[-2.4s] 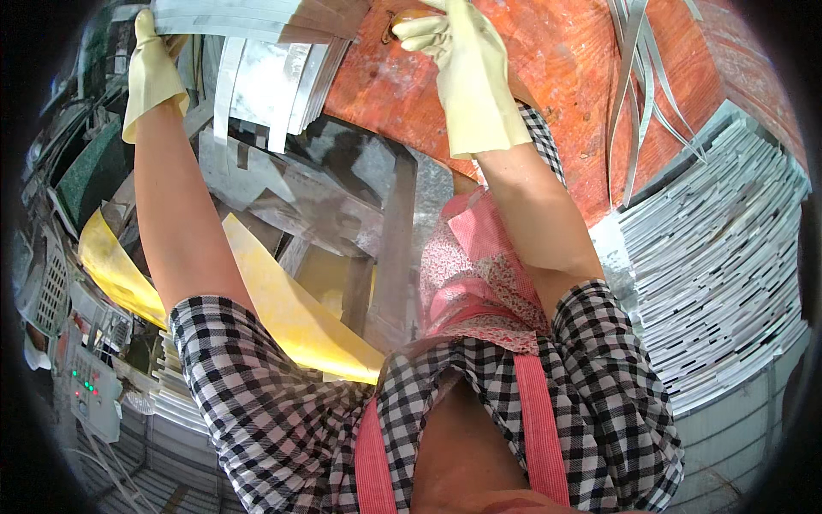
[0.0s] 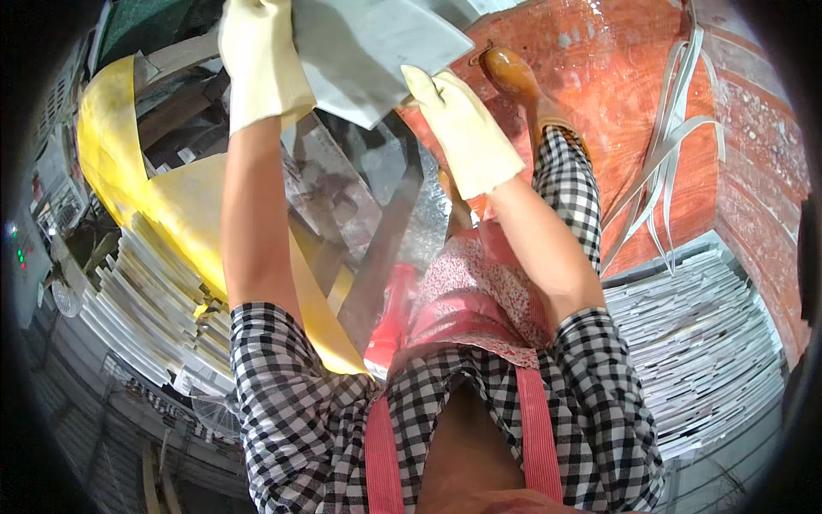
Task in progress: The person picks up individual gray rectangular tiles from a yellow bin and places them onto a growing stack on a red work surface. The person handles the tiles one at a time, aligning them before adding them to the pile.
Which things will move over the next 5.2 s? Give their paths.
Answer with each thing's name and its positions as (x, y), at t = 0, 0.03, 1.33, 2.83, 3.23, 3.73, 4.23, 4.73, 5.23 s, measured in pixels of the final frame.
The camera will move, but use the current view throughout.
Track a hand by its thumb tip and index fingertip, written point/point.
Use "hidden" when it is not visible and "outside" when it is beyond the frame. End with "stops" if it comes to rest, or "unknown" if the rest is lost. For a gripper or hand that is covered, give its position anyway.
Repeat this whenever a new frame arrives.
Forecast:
gray marble tile: (366, 49) (362, 55) (372, 47) outside stops
left hand: outside outside (308, 23)/(286, 15) (307, 67)/(305, 59) (391, 251)/(404, 235) (326, 287)/(316, 271) (330, 273)/(324, 261) (324, 253)/(311, 240) (396, 307)/(388, 292)
right hand: (404, 84)/(406, 95) (404, 78)/(405, 97) (388, 145)/(421, 168) (416, 160)/(435, 154) (424, 150)/(432, 161) (653, 193)/(645, 199) (659, 228)/(650, 234) (612, 257)/(601, 263) (585, 246)/(585, 240)

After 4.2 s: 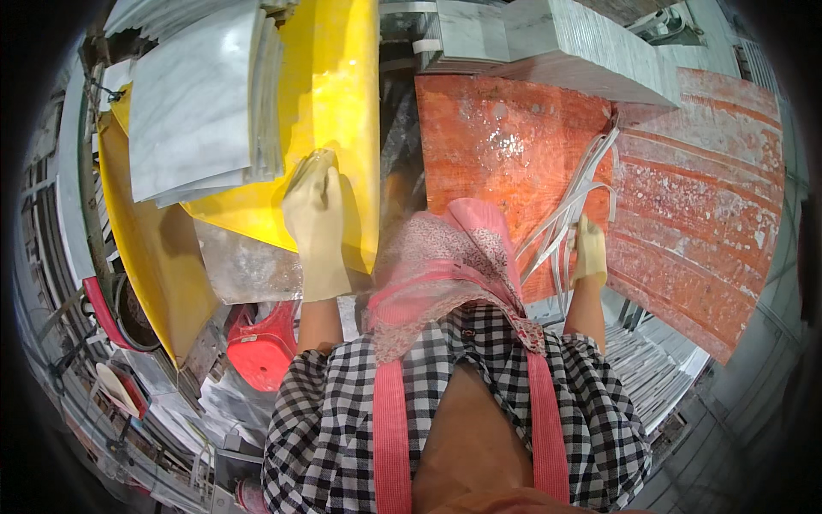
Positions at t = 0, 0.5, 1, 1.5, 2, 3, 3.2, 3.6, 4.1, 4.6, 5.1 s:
left hand: (329, 169)/(329, 155) (321, 158)/(314, 140) (371, 245)/(368, 224) (412, 272)/(415, 253) (383, 283)/(384, 264) (384, 277)/(383, 260) (387, 280)/(386, 263) (380, 281)/(378, 265) (379, 283)/(379, 267) (398, 279)/(401, 260) (468, 237)/(467, 232)
right hand: (581, 217)/(572, 229) (527, 278)/(514, 287) (483, 296)/(481, 293) (480, 284)/(477, 282) (489, 279)/(485, 276) (489, 272)/(487, 270) (494, 271)/(489, 269) (496, 270)/(491, 266) (496, 268)/(491, 265) (494, 266)/(489, 264) (506, 258)/(503, 257)

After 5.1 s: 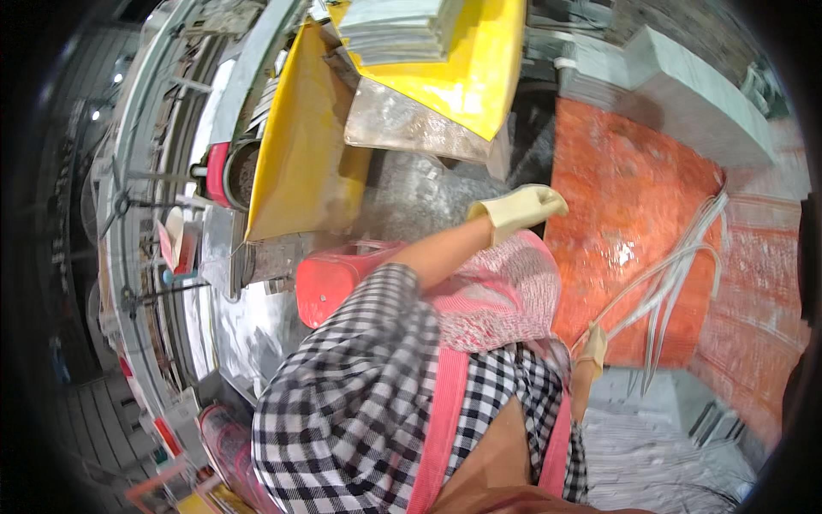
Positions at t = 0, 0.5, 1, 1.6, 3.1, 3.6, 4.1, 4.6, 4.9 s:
left hand: (562, 202)/(564, 208) (521, 176)/(524, 180) (544, 184)/(549, 185) (553, 187)/(556, 186) (559, 145)/(558, 144) (555, 138)/(556, 142) (538, 196)/(539, 206) (545, 189)/(546, 202) (538, 172)/(545, 186)
right hand: (593, 320)/(591, 320) (591, 251)/(604, 244) (573, 227)/(591, 215) (558, 190)/(566, 170) (548, 197)/(561, 174) (549, 196)/(561, 174) (560, 201)/(561, 202) (577, 334)/(569, 344) (599, 332)/(584, 336)

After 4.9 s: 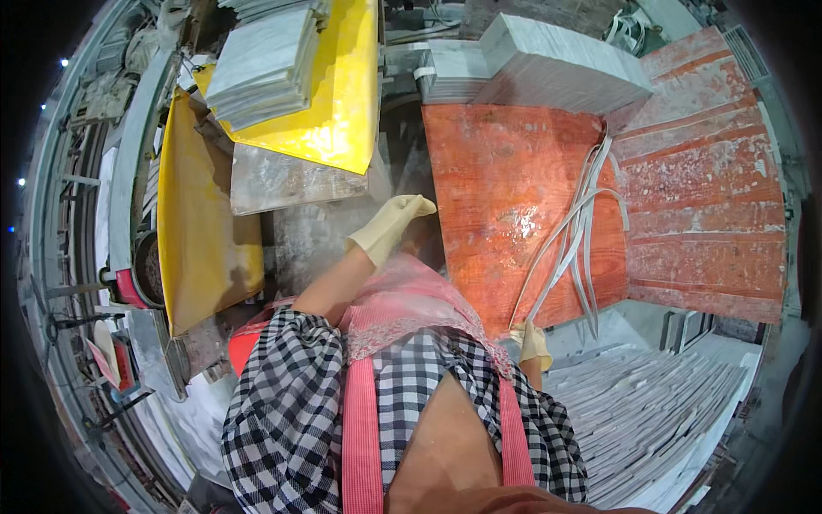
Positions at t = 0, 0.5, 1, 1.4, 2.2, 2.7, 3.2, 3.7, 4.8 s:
left hand: (422, 198)/(433, 209) (385, 188)/(401, 193) (392, 185)/(408, 190) (401, 174)/(414, 182) (396, 175)/(408, 184) (418, 175)/(430, 185) (419, 215)/(432, 218) (302, 273)/(334, 271) (391, 120)/(396, 126)
right hand: (530, 316)/(517, 324) (533, 301)/(522, 306) (527, 308)/(521, 308) (510, 329)/(505, 329) (506, 321)/(500, 320) (509, 327)/(504, 327) (521, 331)/(516, 329) (500, 342)/(495, 337) (478, 129)/(466, 141)

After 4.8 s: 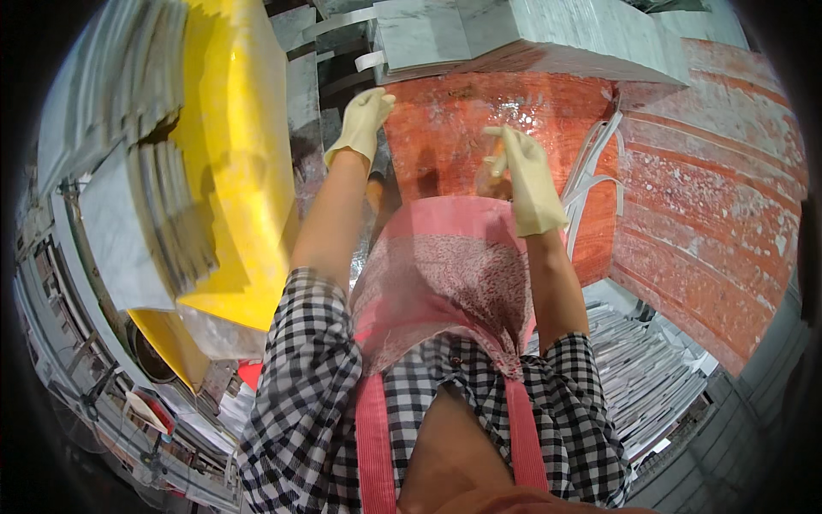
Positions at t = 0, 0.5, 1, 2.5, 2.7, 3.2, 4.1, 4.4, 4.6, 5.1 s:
gray marble tile: (421, 31) (414, 45) (428, 32) (491, 19) (504, 19) (528, 13) (500, 25) (505, 30) (503, 33) (528, 29)
left hand: (380, 89)/(384, 89) (379, 43)/(367, 48) (392, 26)/(386, 30) (441, 10)/(448, 5) (457, 11)/(457, 5) outside outside outside outside (401, 161)/(402, 137)
right hand: (507, 133)/(488, 137) (425, 83)/(426, 101) (437, 76)/(437, 89) (428, 97)/(439, 110) (432, 99)/(438, 108) (438, 100)/(442, 110) (473, 64)/(476, 42) (479, 86)/(475, 48) (480, 91)/(473, 75) (527, 93)/(509, 95)

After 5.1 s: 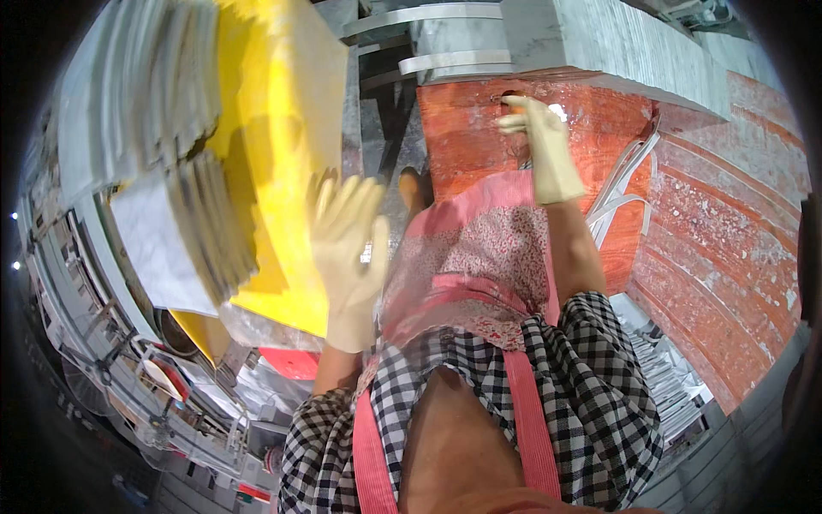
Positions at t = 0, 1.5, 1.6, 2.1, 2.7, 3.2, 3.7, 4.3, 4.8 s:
gray marble tile: hidden (176, 323) (176, 323) (182, 316) (174, 389) (226, 237) (298, 190) (324, 220) (344, 242)
left hand: (376, 199)/(379, 174) (214, 357)/(214, 349) (198, 343)/(196, 340) (180, 325)/(175, 321) (172, 399)/(170, 391) (196, 265)/(202, 241) (263, 206)/(268, 202) (215, 243)/(216, 225) (146, 289)/(147, 287)
right hand: (531, 104)/(513, 104) (516, 228)/(514, 243) (493, 201)/(487, 219) (360, 210)/(376, 220) (284, 243)/(301, 241) (348, 253)/(337, 251) (353, 214)/(353, 214) (372, 238)/(373, 233) (369, 245)/(377, 221)

